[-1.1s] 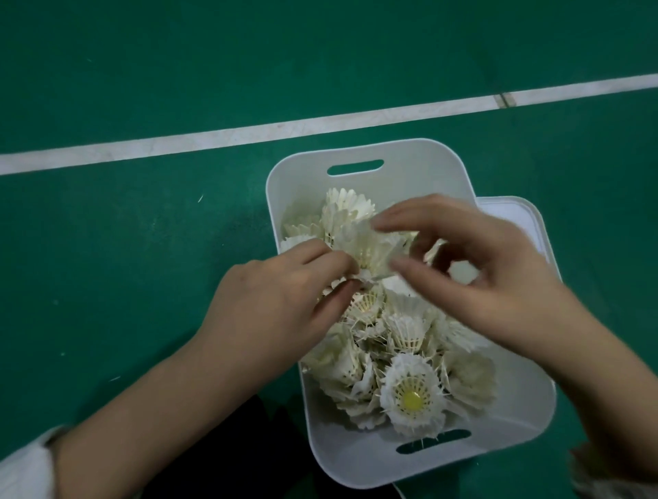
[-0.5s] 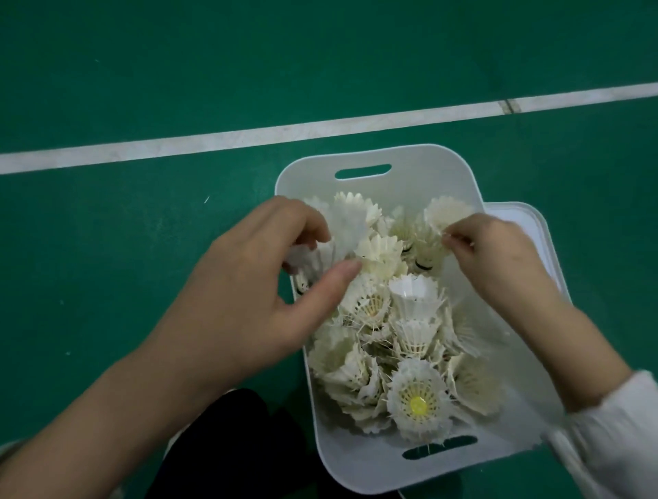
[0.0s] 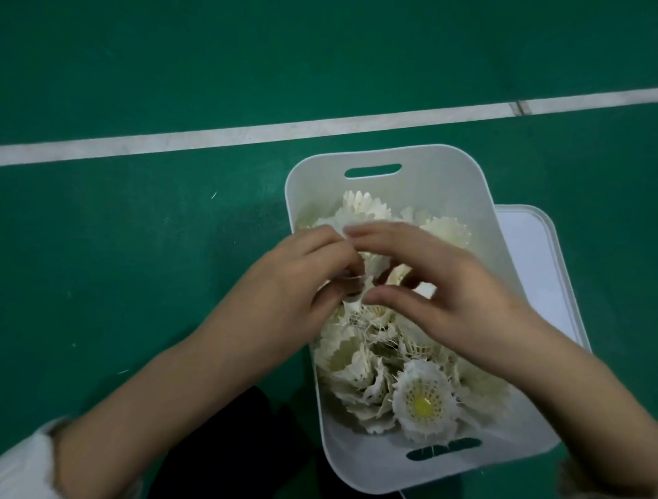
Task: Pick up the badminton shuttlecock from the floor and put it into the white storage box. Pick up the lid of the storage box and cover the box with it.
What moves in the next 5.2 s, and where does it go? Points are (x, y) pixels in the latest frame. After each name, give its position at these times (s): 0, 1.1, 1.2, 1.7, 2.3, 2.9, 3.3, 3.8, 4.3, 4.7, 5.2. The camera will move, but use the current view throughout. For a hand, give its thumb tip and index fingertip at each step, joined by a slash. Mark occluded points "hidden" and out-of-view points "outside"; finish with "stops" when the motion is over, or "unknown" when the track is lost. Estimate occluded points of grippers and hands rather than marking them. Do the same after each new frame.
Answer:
white storage box lid: (529, 278) (529, 278) (529, 278) (529, 278) (540, 288) outside (546, 98) (423, 285) (409, 294) (413, 293) (402, 296)
white storage box: (422, 316) (422, 316) (422, 316) (469, 333) (461, 325) (476, 386) (476, 386) hidden hidden hidden hidden
white feather shuttlecock: (344, 229) (326, 246) (326, 246) (326, 246) (326, 246) hidden hidden hidden hidden hidden hidden
left hand: (358, 281)/(354, 277) (315, 246)/(291, 275) (318, 244)/(286, 268) (585, 264)/(564, 248) (531, 277)/(490, 280) (501, 92)/(437, 93) (353, 129)/(359, 144) (320, 331)/(317, 306) (309, 340)/(303, 308) (316, 305)/(310, 285) (317, 141)/(327, 150)
right hand: (360, 287)/(338, 245) (396, 250)/(391, 232) (408, 247)/(401, 221) (498, 322)/(507, 317) (495, 318)/(500, 312) outside outside (550, 323)/(538, 317) (525, 319)/(513, 314) (520, 312)/(511, 296) (486, 154)/(467, 157)

